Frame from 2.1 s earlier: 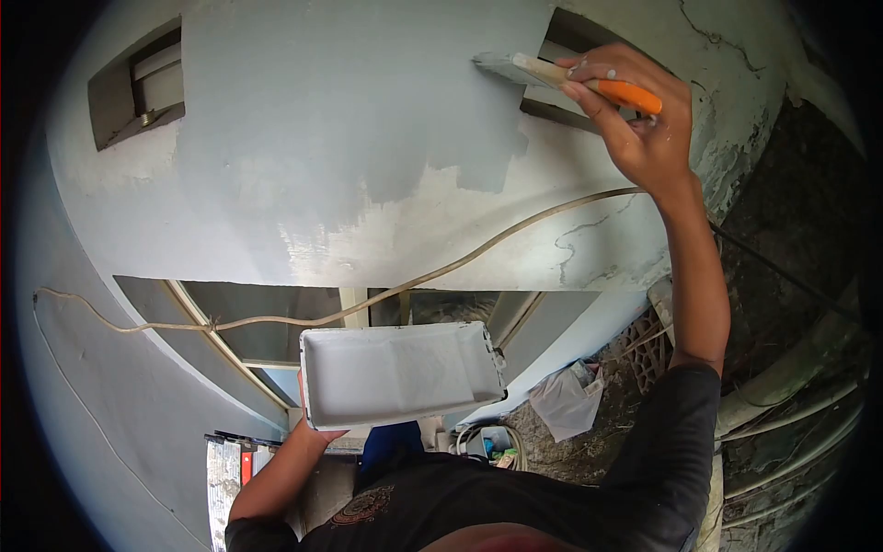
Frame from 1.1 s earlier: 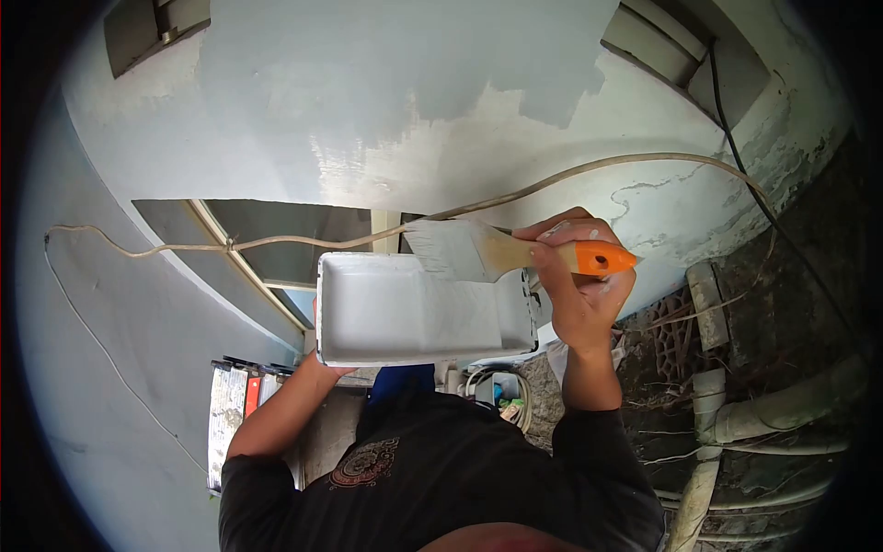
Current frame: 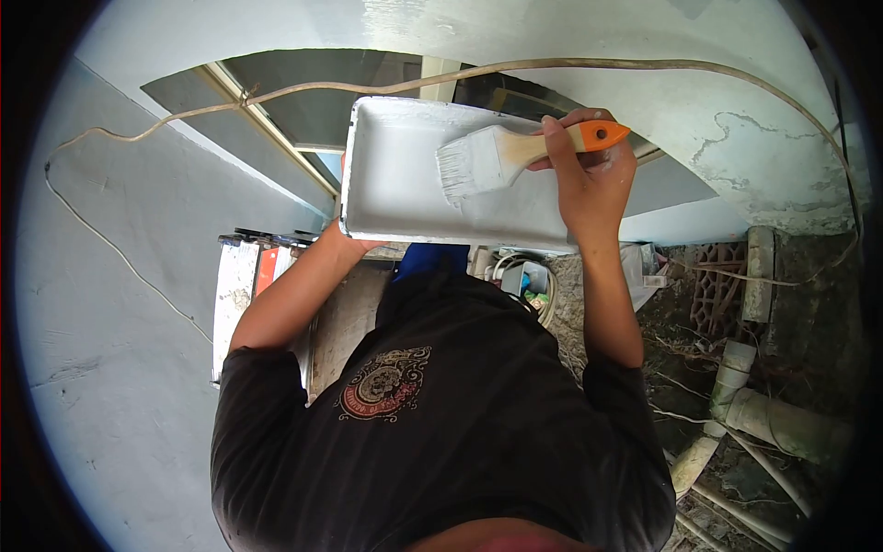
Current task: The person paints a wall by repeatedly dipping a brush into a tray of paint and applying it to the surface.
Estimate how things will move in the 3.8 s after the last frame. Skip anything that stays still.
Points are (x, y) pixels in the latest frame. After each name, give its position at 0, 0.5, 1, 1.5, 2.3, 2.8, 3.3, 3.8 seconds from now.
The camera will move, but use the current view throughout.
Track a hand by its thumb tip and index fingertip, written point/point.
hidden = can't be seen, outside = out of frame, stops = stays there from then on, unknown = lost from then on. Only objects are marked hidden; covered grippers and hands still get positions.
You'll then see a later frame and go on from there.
paintbrush with orange-tipped handle: (521, 152) (548, 161) (556, 158) (732, 167) (721, 188) (800, 128) outside (575, 71)
rectangular paint tray: (458, 174) (461, 171) (463, 172) (475, 174) (472, 172) (488, 194) stops
left hand: (363, 141)/(433, 142) (377, 149)/(428, 148) (383, 150)/(423, 142) (381, 151)/(417, 145) (373, 138)/(415, 133) (404, 138)/(448, 135) (395, 131)/(456, 133) (414, 145)/(449, 137)
right hand: (550, 122)/(559, 121) (578, 139)/(587, 142) (589, 142)/(598, 143) (746, 206)/(750, 199) (734, 222)/(731, 214) (819, 183)/(823, 172) outside (593, 102)/(580, 71)

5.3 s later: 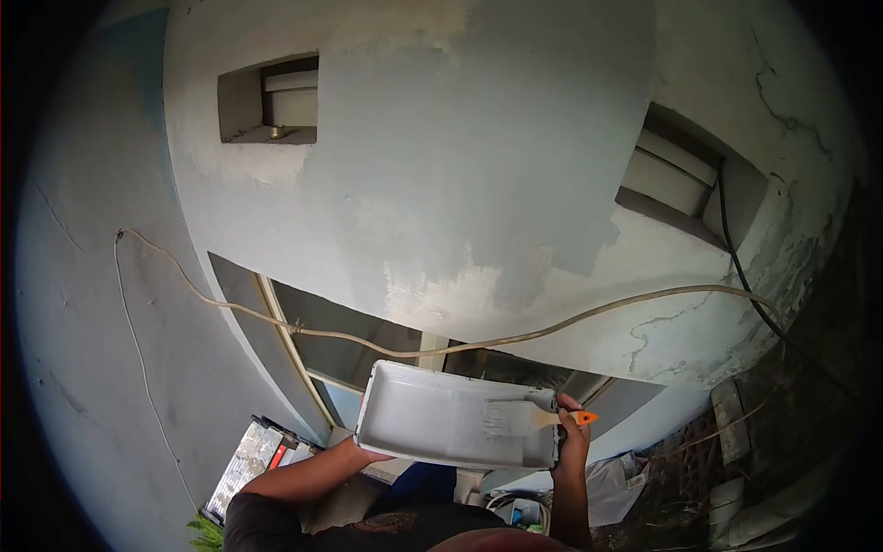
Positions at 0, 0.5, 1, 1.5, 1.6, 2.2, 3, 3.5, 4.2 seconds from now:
paintbrush with orange-tipped handle: (538, 418) (525, 383) (444, 393) (464, 387) (479, 387) (513, 408) (492, 413) (526, 388) hidden
right hand: (559, 413)/(564, 397) (541, 369)/(544, 368) (443, 380)/(457, 383) (469, 371)/(478, 375) (491, 369)/(497, 374) (528, 396)/(533, 402) (512, 401)/(517, 405) (561, 375)/(554, 374) outside

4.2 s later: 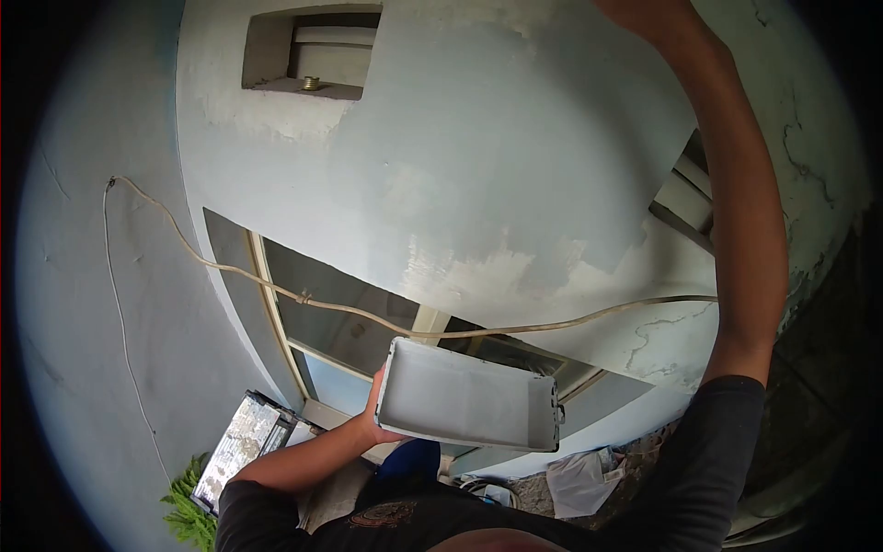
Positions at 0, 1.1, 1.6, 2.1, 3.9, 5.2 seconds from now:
paintbrush with orange-tipped handle: hidden (478, 99) (522, 49) hidden (474, 97) hidden
right hand: outside (483, 103)/(485, 104) (527, 52)/(521, 46) outside (479, 83)/(489, 82) outside

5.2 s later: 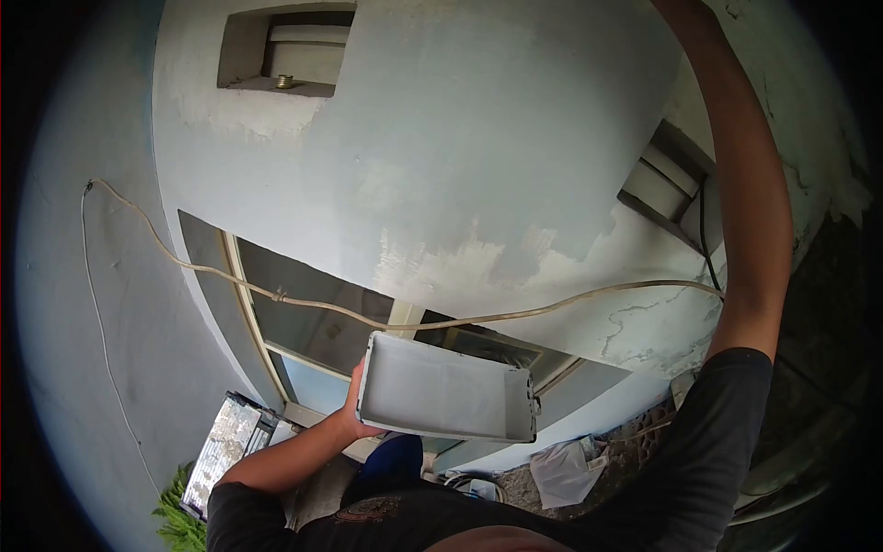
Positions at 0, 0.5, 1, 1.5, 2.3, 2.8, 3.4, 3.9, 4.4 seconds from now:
paintbrush with orange-tipped handle: hidden (517, 6) (483, 43) hidden hidden (439, 192) (435, 362) (425, 371) (437, 361)
rectangular paint tray: (448, 389) (448, 389) hidden hidden (445, 389) (443, 390) (435, 393) (428, 395) (437, 394)
right hand: outside outside (483, 38)/(483, 36) unknown

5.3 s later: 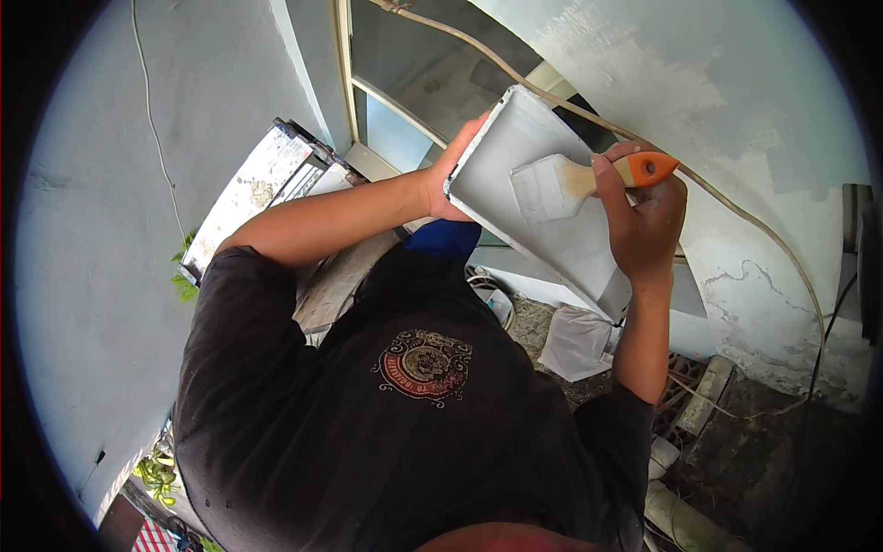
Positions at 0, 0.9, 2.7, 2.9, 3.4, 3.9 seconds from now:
paintbrush with orange-tipped handle: (579, 181) (627, 215) hidden hidden hidden hidden
rectangular paint tray: (545, 207) (548, 199) (573, 208) stops
left hand: (494, 105)/(550, 141) (490, 109)/(553, 149) (510, 106)/(571, 154) (510, 106)/(570, 155) (509, 105)/(570, 154) (506, 110)/(561, 153)
right hand: (597, 161)/(605, 164) (662, 209)/(659, 213) unknown

